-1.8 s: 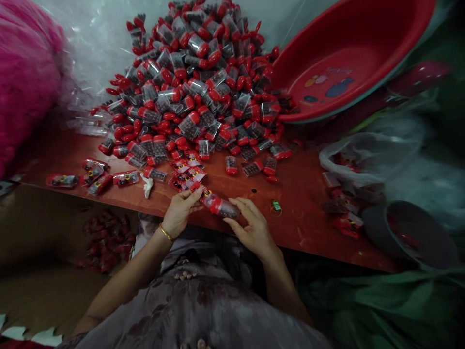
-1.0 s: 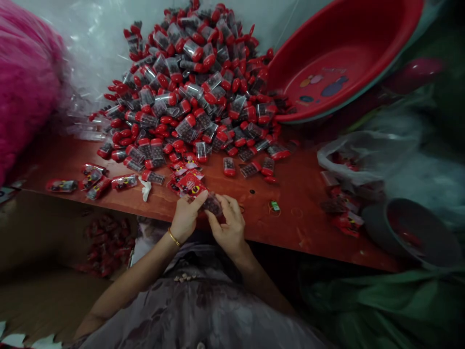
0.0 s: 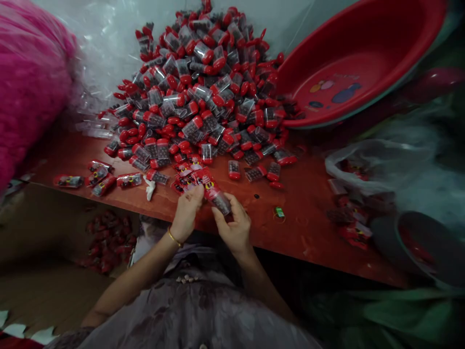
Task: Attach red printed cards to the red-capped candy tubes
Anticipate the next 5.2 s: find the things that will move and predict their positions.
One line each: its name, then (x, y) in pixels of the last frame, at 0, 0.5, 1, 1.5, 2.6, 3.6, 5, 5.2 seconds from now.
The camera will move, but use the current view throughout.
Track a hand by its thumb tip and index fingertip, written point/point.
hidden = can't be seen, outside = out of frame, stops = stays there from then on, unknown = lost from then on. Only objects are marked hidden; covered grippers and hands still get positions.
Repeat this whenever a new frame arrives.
red-capped candy tube: (218, 200) (225, 210) (216, 212) (218, 203) (212, 203) (216, 198) (221, 201) (217, 203)
red printed card sleeve: (207, 184) (197, 181) (203, 191) (210, 190) (208, 190) (216, 195) (218, 201) (216, 202)
left hand: (206, 188)/(212, 196) (193, 174)/(189, 184) (206, 186)/(201, 195) (218, 199)/(214, 199) (226, 197)/(225, 203) (221, 204)/(223, 199) (218, 215)/(219, 201) (210, 215)/(213, 201)
right hand: (215, 207)/(220, 196) (224, 215)/(220, 212) (225, 209)/(214, 224) (226, 203)/(220, 219) (222, 203)/(211, 221) (226, 200)/(220, 196) (213, 210)/(213, 202) (211, 212)/(212, 207)

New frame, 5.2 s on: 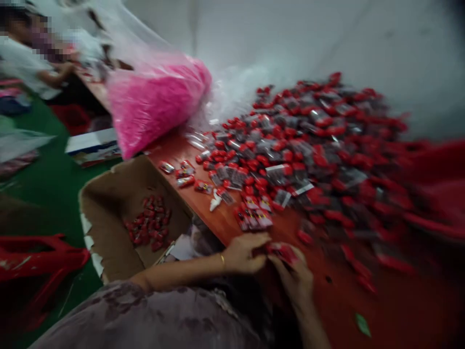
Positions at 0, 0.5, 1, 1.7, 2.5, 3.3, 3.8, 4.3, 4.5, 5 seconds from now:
red printed card sleeve: (280, 250) (285, 248) (287, 250) (284, 252) (282, 251) (284, 257) (282, 255) (280, 253) (290, 249) (296, 242)
left hand: (269, 259)/(276, 247) (269, 251)/(275, 247) (280, 258)/(285, 250) (277, 260)/(283, 253) (276, 262)/(279, 257) (281, 268)/(284, 254) (278, 264)/(281, 257) (268, 261)/(271, 253) (265, 256)/(275, 249) (280, 258)/(283, 247)
right hand: (271, 256)/(271, 251) (271, 255)/(271, 253) (282, 260)/(277, 253) (286, 262)/(285, 255) (284, 263)/(278, 256) (281, 270)/(281, 275) unknown

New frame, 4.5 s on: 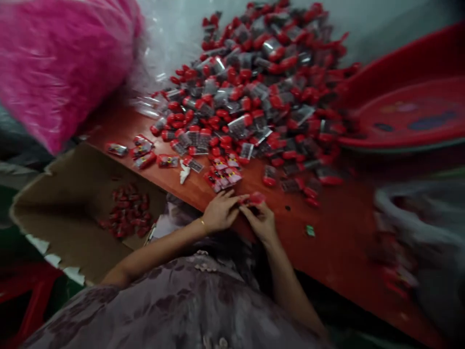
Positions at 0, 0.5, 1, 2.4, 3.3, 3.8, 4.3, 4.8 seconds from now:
red-capped candy tube: (254, 201) (253, 201) (247, 206) (252, 206) (240, 202) (252, 225) (277, 208) (292, 210)
red printed card sleeve: (256, 198) (260, 191) (249, 194) (262, 195) (253, 197) (253, 197) (255, 198) (265, 202)
left hand: (238, 209)/(245, 201) (248, 209)/(250, 198) (250, 204)/(247, 206) (251, 203)/(253, 205) (247, 207)/(245, 204) (246, 231)/(247, 231) (251, 199)/(236, 196) (246, 202)/(243, 199)
right hand: (242, 206)/(242, 203) (252, 205)/(243, 204) (255, 206)/(249, 204) (267, 201)/(254, 205) (262, 189)/(260, 180) (242, 220)/(243, 220) (272, 201)/(278, 197) (252, 201)/(247, 199)

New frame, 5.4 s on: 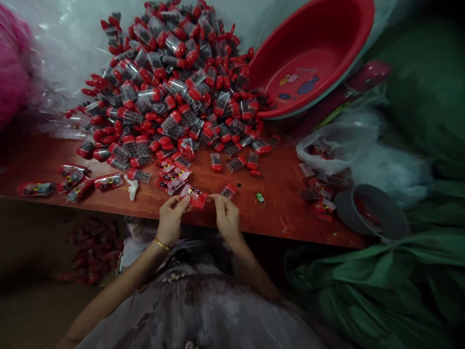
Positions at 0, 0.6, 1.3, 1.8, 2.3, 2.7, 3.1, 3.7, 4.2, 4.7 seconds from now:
red-capped candy tube: (229, 192) (227, 193) (214, 193) (211, 208) (203, 210) (203, 205) (196, 203) (93, 235) hidden hidden
red printed card sleeve: (196, 198) (193, 197) (189, 191) (188, 189) (192, 194) (191, 189) (185, 194) (84, 232) hidden hidden
left hand: (191, 197)/(187, 201) (192, 195)/(184, 198) (193, 188)/(192, 192) (193, 187)/(190, 194) (193, 190)/(192, 196) (199, 193)/(196, 193) (200, 204)/(203, 206) (109, 238)/(112, 236) (110, 228)/(110, 224) (190, 175)/(189, 169)
right hand: (217, 198)/(211, 199) (224, 199)/(226, 194) (211, 195)/(213, 193) (210, 212)/(209, 205) (204, 208)/(202, 213) (201, 204)/(200, 206) (194, 212)/(206, 200) (175, 184)/(181, 179) (180, 161)/(186, 157) (207, 167)/(204, 172)

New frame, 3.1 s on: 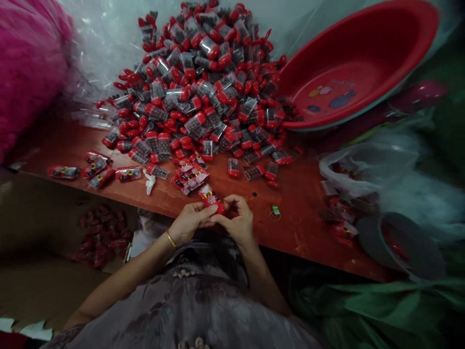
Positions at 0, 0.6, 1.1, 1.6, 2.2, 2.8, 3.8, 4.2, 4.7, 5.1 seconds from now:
red-capped candy tube: (216, 207) (109, 222) hidden hidden hidden hidden hidden hidden hidden hidden
red printed card sleeve: (209, 197) (104, 218) hidden hidden hidden hidden hidden hidden hidden hidden
red-capped candy tube: (233, 167) (233, 167) (233, 167) (233, 167) (233, 167) (233, 167) (227, 174) (228, 205) (220, 205) (217, 198)
red printed card sleeve: hidden hidden hidden (222, 167) (225, 183) (214, 192) (204, 188) (204, 188) (209, 197) (207, 185)
left hand: (219, 208)/(219, 210) (123, 227)/(125, 225) (125, 218)/(124, 213) (211, 177)/(209, 171) (212, 181)/(215, 192) (213, 187)/(212, 186) (201, 180)/(200, 185) (204, 185)/(200, 188) (211, 192)/(209, 190) (214, 194)/(207, 193)
right hand: (210, 215)/(222, 205) (193, 184)/(198, 180) (199, 161)/(205, 157) (230, 172)/(225, 176) (227, 194)/(220, 193) (221, 195)/(214, 192) (230, 175)/(223, 167) (233, 204)/(227, 203) (225, 205)/(220, 204) (222, 201)/(218, 197)

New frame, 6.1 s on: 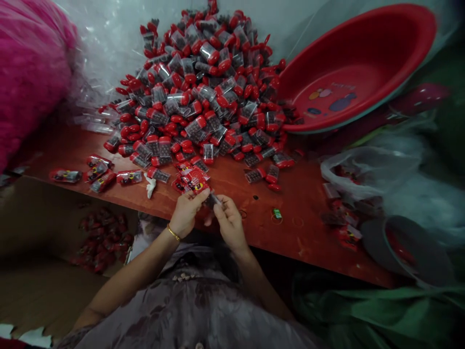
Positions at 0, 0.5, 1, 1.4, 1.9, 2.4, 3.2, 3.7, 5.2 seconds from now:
red-capped candy tube: (210, 198) (164, 201) hidden hidden hidden hidden hidden hidden hidden
red printed card sleeve: (200, 185) (157, 196) hidden hidden hidden hidden hidden hidden hidden
red-capped candy tube: (255, 175) (255, 175) (218, 180) (211, 193) (211, 193) (211, 193) (216, 197) (212, 218) (203, 207)
red printed card sleeve: hidden hidden hidden (201, 172) (211, 164) (195, 195) (196, 194) (201, 201) (195, 194)
left hand: (213, 192)/(209, 195) (170, 205)/(172, 207) (106, 218)/(102, 211) (195, 192)/(195, 181) (201, 184)/(199, 174) (201, 197)/(199, 200) (194, 188)/(192, 196) (199, 193)/(196, 199) (210, 194)/(215, 194)
right hand: (215, 204)/(213, 200) (221, 186)/(225, 181) (207, 179)/(214, 175) (207, 174)/(206, 179) (219, 165)/(215, 169) (205, 196)/(202, 206) (212, 199)/(220, 189) (223, 219)/(217, 218) (208, 205)/(200, 204)

